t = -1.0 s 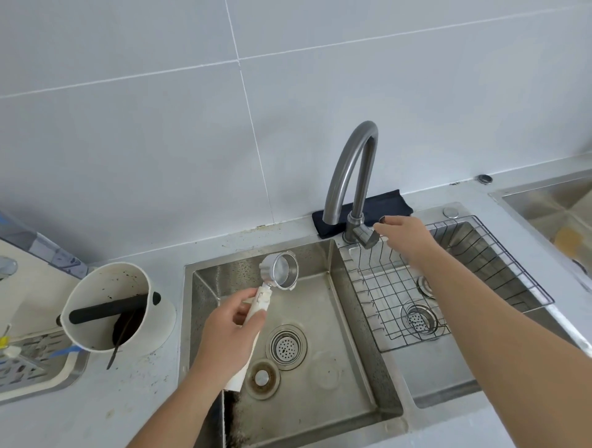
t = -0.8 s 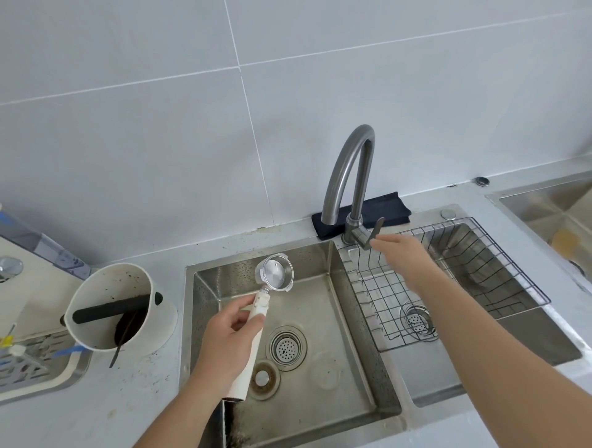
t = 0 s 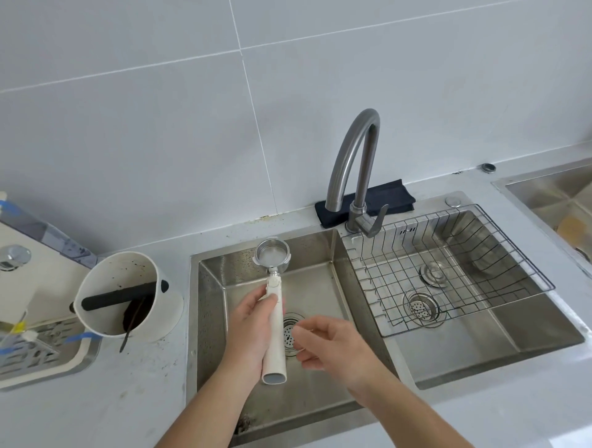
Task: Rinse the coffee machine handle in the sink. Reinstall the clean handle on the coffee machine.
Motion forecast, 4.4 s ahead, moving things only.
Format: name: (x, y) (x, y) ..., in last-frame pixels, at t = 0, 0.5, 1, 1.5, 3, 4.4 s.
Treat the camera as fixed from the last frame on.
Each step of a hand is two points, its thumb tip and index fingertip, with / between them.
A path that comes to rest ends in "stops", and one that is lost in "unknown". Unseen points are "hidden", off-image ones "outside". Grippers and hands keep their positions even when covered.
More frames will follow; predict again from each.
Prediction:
portafilter with cream handle: (274, 303) (269, 305) (219, 320) (134, 380) outside outside
left hand: (276, 296)/(279, 285) (270, 298)/(269, 286) (221, 317)/(222, 300) (144, 371)/(147, 351) outside/(1, 434) outside
right hand: (293, 331)/(291, 335) (262, 359)/(262, 346) (215, 379)/(217, 361) outside/(113, 430) outside outside

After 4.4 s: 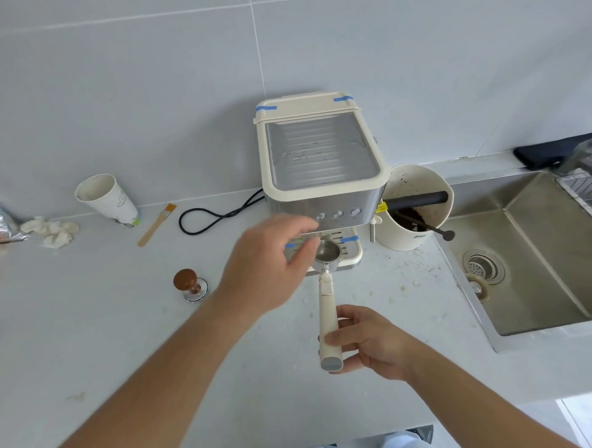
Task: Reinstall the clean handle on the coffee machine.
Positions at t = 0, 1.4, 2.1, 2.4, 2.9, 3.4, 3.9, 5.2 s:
portafilter with cream handle: (327, 299) (320, 258) (302, 248) (286, 244) (297, 250) (304, 252) (271, 240) (324, 251)
left hand: (314, 236)/(315, 225) (347, 166)/(338, 149) (347, 165)/(339, 147) (347, 164)/(339, 143) (346, 165)/(339, 147) (347, 164)/(339, 148) (347, 164)/(339, 142) (344, 167)/(339, 143)
right hand: (327, 347)/(318, 330) (310, 291)/(310, 268) (273, 270)/(287, 249) (258, 254)/(272, 240) (268, 278)/(280, 255) (281, 285)/(291, 256) (243, 248)/(265, 236) (306, 288)/(311, 266)

